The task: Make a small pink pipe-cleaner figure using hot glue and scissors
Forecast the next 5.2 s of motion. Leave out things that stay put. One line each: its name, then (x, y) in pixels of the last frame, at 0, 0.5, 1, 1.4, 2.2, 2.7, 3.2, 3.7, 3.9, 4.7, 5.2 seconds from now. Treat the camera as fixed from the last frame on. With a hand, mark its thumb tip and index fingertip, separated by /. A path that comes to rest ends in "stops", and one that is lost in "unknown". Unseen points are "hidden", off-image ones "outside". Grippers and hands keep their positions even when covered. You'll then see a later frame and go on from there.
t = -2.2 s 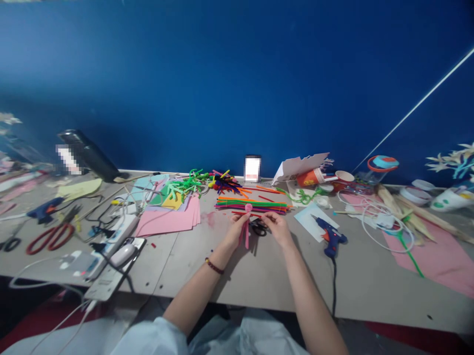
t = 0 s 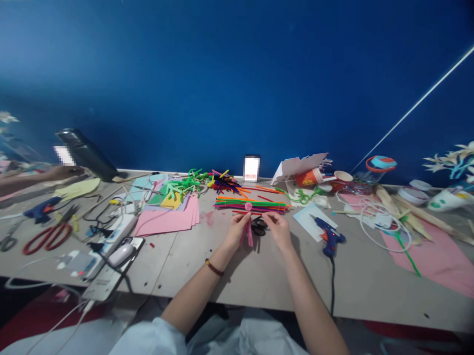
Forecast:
pink pipe-cleaner figure: (248, 218) (248, 219) (249, 219) (248, 219) (248, 219) (250, 217) (244, 211) (247, 209) (256, 215) (261, 215) (261, 215)
short red pipe-cleaner piece: (256, 214) (256, 215) (256, 215) (256, 215) (255, 215) (258, 216) (256, 214) (251, 240) stops
left hand: (252, 213)/(251, 219) (252, 213)/(251, 220) (252, 214)/(249, 219) (251, 213)/(249, 219) (252, 213)/(249, 220) (253, 215)/(252, 221) (247, 211)/(248, 214) (247, 211)/(250, 210) (255, 216)/(258, 216) (260, 220)/(259, 211) (258, 219)/(255, 227)

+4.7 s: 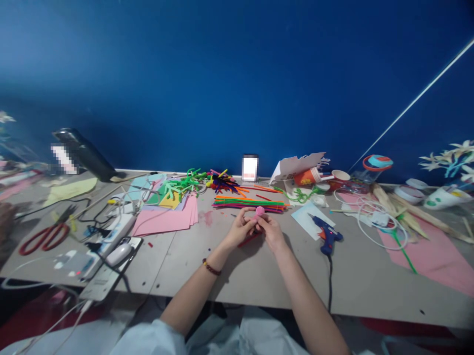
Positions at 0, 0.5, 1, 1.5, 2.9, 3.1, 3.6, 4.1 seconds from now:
pink pipe-cleaner figure: (259, 214) (259, 214) (260, 214) (258, 213) (251, 211) (250, 209) (253, 211) (255, 212)
left hand: (258, 219)/(257, 210) (257, 218)/(253, 225) (257, 219)/(255, 227) (253, 220)/(256, 223) (251, 212)/(248, 220) (250, 211)/(247, 219) (252, 213)/(250, 220) (254, 215)/(250, 220)
right hand: (256, 217)/(256, 219) (256, 218)/(256, 218) (257, 217)/(258, 219) (256, 217)/(254, 215) (279, 210)/(278, 207) (313, 225)/(314, 223) (322, 240)/(330, 250) (323, 240)/(327, 244)

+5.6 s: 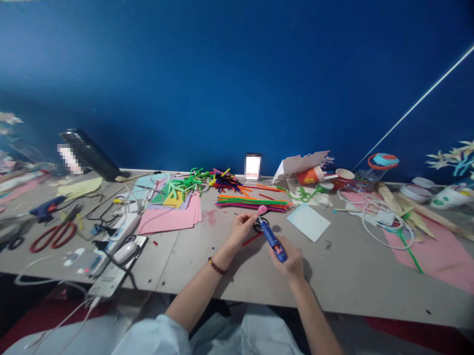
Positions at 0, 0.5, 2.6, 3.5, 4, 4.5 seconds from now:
blue hot glue gun: (271, 239) (272, 237) (282, 235) (319, 229) (331, 230) (325, 224)
right hand: (273, 245)/(273, 239) (273, 244)/(272, 239) (276, 239)/(276, 245) (318, 229)/(309, 237) (331, 222)/(331, 238) (320, 225)/(324, 234)

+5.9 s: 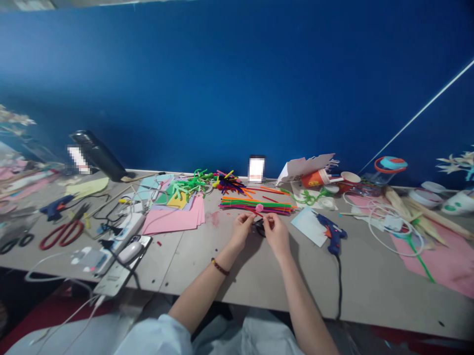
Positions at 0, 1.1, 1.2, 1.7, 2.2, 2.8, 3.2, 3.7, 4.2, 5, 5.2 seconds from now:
right hand: (265, 219)/(264, 220) (278, 217)/(276, 216) (270, 218)/(269, 218) (266, 220)/(266, 222) (276, 218)/(274, 218) (267, 220)/(268, 218) (268, 221)/(269, 223) (265, 221)/(265, 224) (263, 222)/(261, 221) (265, 220)/(264, 218) (267, 220)/(267, 217)

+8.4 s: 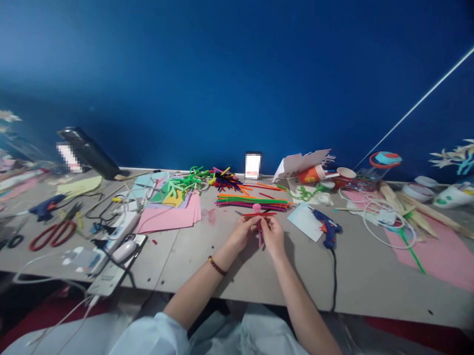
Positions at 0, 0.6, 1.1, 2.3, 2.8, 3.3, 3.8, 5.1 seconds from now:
pink pipe-cleaner figure: (258, 219) (257, 220) (258, 219) (252, 211) (250, 208) (255, 208) (257, 208) (251, 207)
short red pipe-cleaner piece: (257, 215) (257, 216) (257, 216) (253, 210) (249, 204) (257, 212) (259, 212) (252, 210)
short red pipe-cleaner piece: (267, 195) (267, 195) (267, 195) (267, 195) (272, 179) (252, 211) (253, 211) (249, 209)
left hand: (260, 218)/(261, 217) (258, 217)/(258, 217) (259, 218)/(258, 220) (255, 211)/(253, 214) (253, 205)/(249, 209) (246, 210)/(249, 209) (247, 214)/(251, 210) (247, 209)/(248, 213)
right hand: (261, 217)/(261, 220) (260, 218)/(259, 220) (261, 219)/(259, 221) (268, 197)/(267, 197) (274, 184)/(273, 183) (259, 209)/(260, 211) (260, 211)/(260, 214) (254, 212)/(251, 212)

